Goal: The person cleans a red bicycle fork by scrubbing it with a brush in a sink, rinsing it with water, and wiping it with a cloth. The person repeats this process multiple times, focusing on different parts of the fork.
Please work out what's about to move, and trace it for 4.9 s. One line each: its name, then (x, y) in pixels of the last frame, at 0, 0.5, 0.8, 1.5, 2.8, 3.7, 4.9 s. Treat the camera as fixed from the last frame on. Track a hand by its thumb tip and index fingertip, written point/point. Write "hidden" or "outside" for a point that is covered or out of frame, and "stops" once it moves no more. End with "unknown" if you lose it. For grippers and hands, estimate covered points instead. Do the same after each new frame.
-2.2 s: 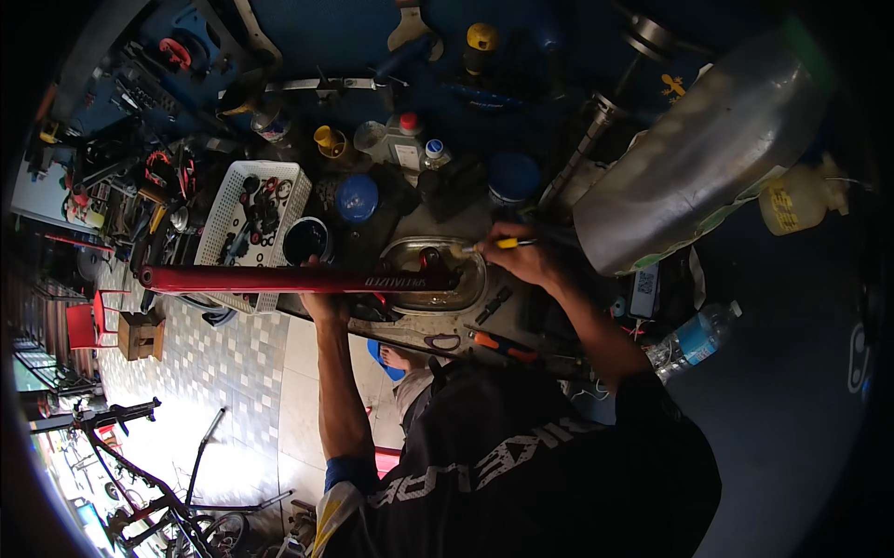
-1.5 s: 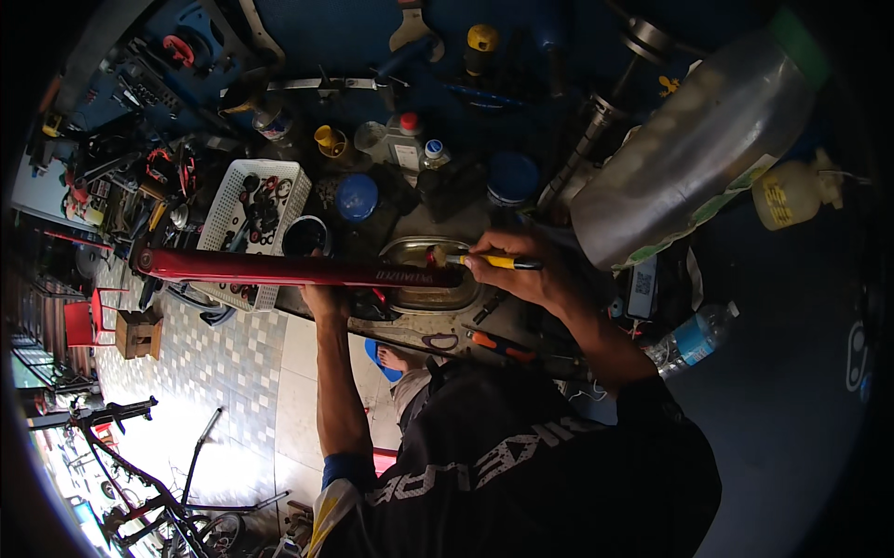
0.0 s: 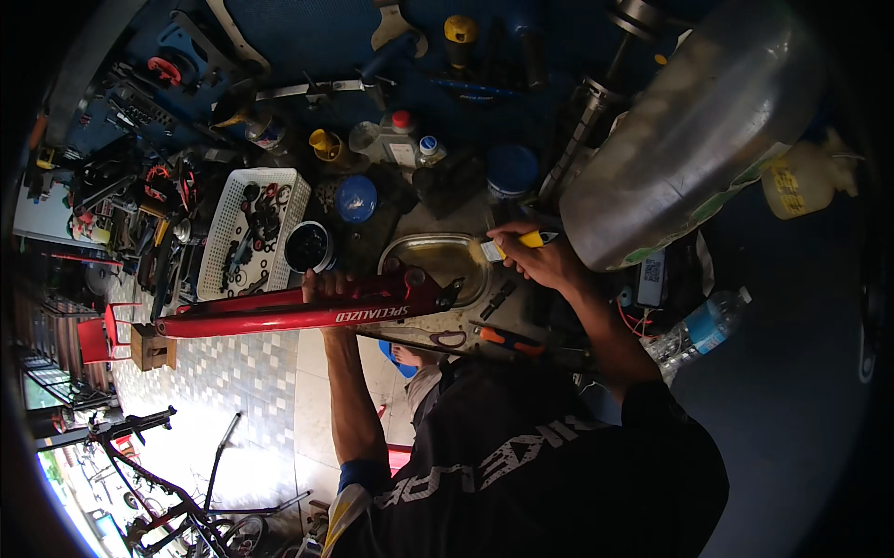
red bicycle fork: (310, 312) (307, 296) (276, 322) (239, 306) (261, 264) (264, 267) (268, 268)
yellow-handled brush: (520, 243) (494, 268) (491, 268) (485, 266) (444, 284) (453, 272) (446, 293)
left hand: (305, 272)/(318, 289) (314, 273)/(327, 281) (295, 297)/(304, 299) (319, 285)/(301, 272) (295, 222)/(295, 234) (295, 227)/(296, 240) (291, 230)/(291, 241)
right hand: (499, 239)/(493, 235) (485, 279)/(481, 255) (482, 278)/(482, 256) (476, 277)/(477, 259) (436, 279)/(440, 269) (435, 270)/(444, 269) (428, 286)/(433, 278)

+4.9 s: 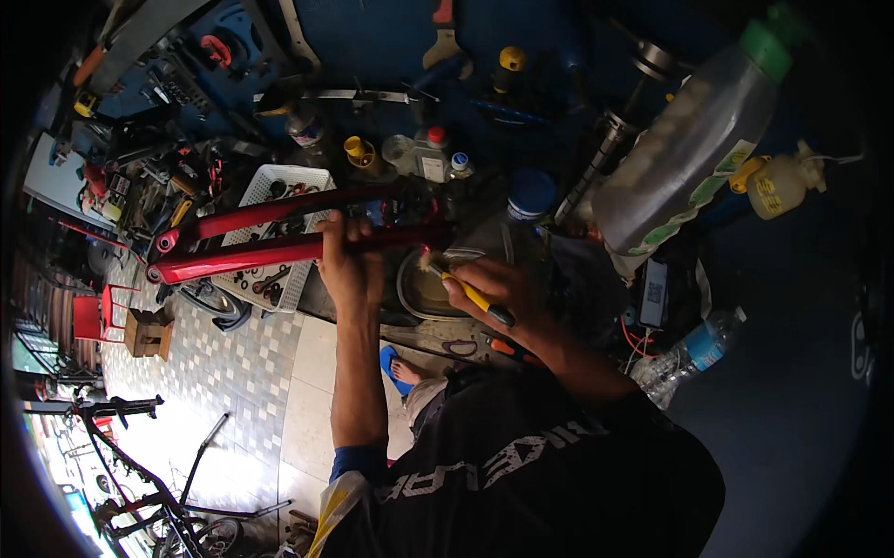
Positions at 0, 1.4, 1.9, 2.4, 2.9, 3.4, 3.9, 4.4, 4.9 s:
red bicycle fork: (300, 248) (291, 268) (339, 257) (350, 268) (350, 258) stops
yellow-handled brush: (469, 290) (499, 290) (494, 291) (481, 310) (455, 293) (458, 288) stops
left hand: (329, 215)/(327, 226) (297, 241)/(307, 248) (344, 232)/(358, 241) (361, 242)/(370, 247) (372, 231)/(380, 237) stops
right hand: (453, 282)/(458, 275) (480, 294)/(481, 286) (486, 302)/(486, 284) (477, 323)/(477, 296) (456, 302)/(457, 285) stops

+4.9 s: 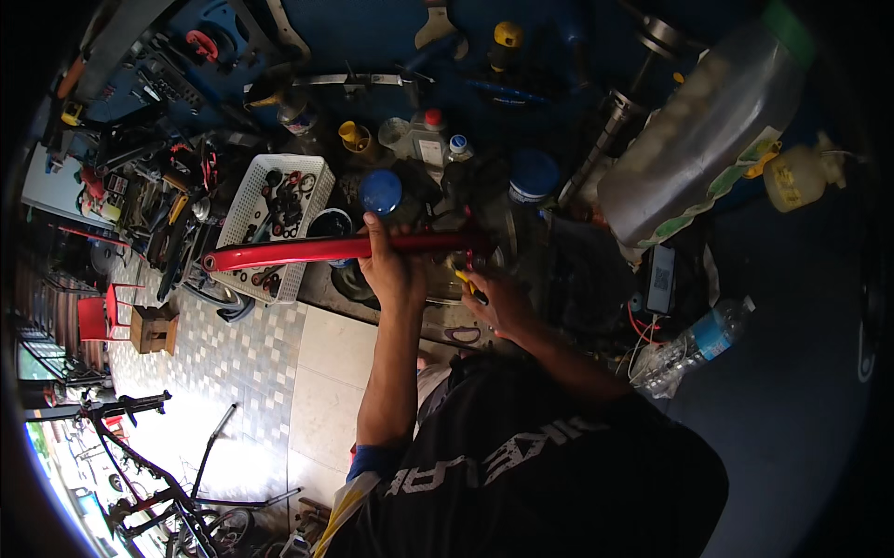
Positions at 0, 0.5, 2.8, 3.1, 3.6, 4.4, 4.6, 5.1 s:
red bicycle fork: (345, 248) (327, 257) (226, 488) (218, 480) (231, 450) (242, 467) (244, 470) (254, 462)
yellow-handled brush: (467, 280) (484, 281) (422, 349) stops
left hand: (366, 221)/(378, 226) (327, 227)/(348, 234) (209, 483)/(221, 488) (200, 476)/(214, 481) (228, 460)/(235, 462) (219, 473)/(230, 477) (221, 472)/(233, 476) (240, 433)/(248, 434)
right hand: (462, 298)/(458, 274) (484, 291)/(476, 267) (265, 433)/(265, 428) (252, 440)/(252, 429) (237, 442)/(236, 432) (246, 401)/(240, 372) (243, 400)/(241, 386) (215, 419)/(211, 403)

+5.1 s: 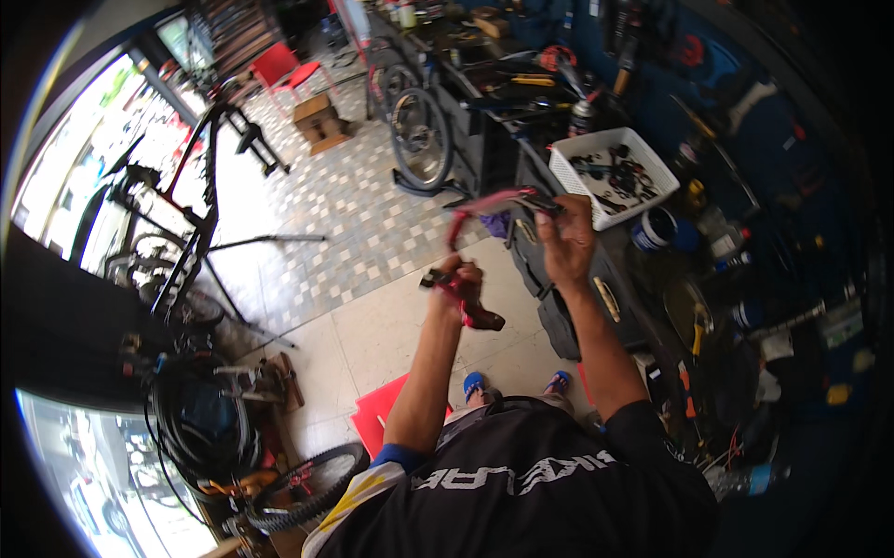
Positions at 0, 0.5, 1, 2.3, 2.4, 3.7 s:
red bicycle fork: (458, 286) (455, 283) (381, 259) (224, 361) (220, 367) (178, 435)
left hand: (449, 253)/(458, 262) (447, 245)/(450, 253) (371, 234)/(377, 243) (232, 357)/(237, 359) (221, 373)/(226, 374) (177, 441)/(176, 434)
right hand: (540, 220)/(552, 208) (536, 222)/(546, 210) (467, 213)/(477, 208) (198, 302)/(191, 294) (197, 308)/(191, 303) (72, 355)/(65, 347)

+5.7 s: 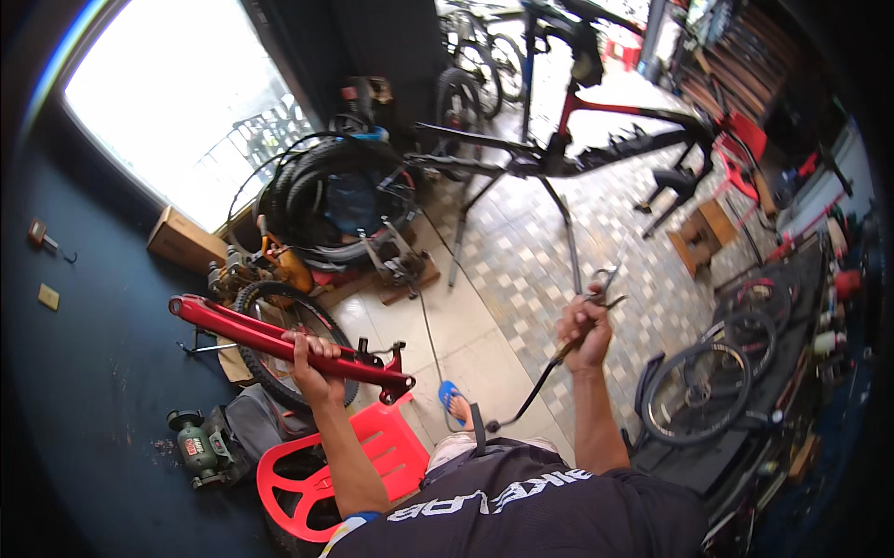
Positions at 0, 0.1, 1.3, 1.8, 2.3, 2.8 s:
red bicycle fork: (291, 349) (301, 343) (558, 337) (541, 342) (515, 351) (532, 370)
air blow gun with hose: (592, 304) (620, 313) (560, 442) (559, 446) (535, 446) (540, 474)
left hand: (299, 338)/(294, 335) (315, 333)/(311, 332) (583, 351)/(579, 350) (563, 352)/(559, 351) (539, 357)/(535, 361) (544, 356)/(542, 363)
right hand: (589, 302)/(589, 288) (621, 317)/(622, 304) (554, 456)/(555, 460) (552, 464)/(552, 463) (534, 465)/(536, 468) (538, 494)/(539, 492)

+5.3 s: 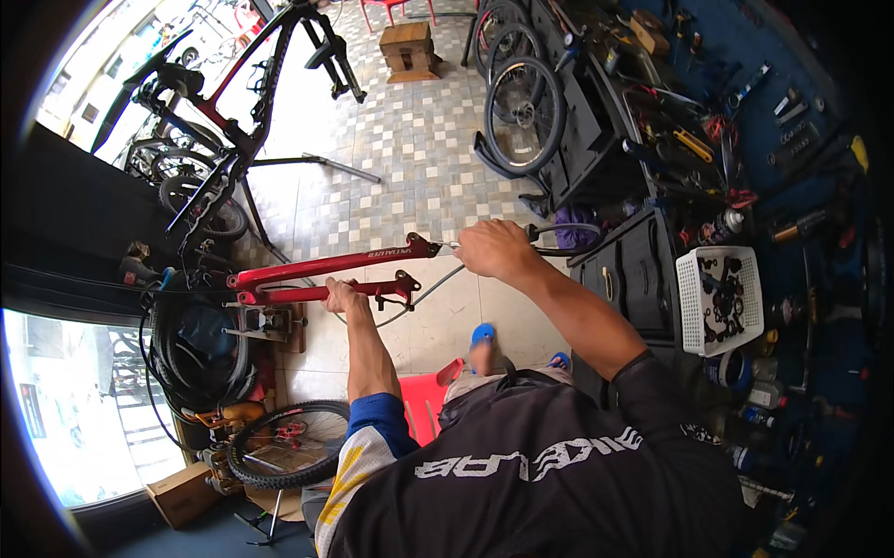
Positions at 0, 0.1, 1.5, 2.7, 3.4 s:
red bicycle fork: (324, 293) (325, 293) (357, 265) (354, 289) (354, 248)
air blow gun with hose: (458, 247) (457, 245) (473, 232) (454, 247) (472, 267)
left hand: (330, 275)/(325, 284) (331, 275)/(326, 285) (326, 245)/(338, 256) (325, 275)/(336, 283) (324, 231)/(336, 244)
right hand: (459, 256)/(474, 253) (459, 254)/(473, 252) (476, 243)/(486, 240) (457, 253)/(467, 252) (474, 278)/(487, 277)

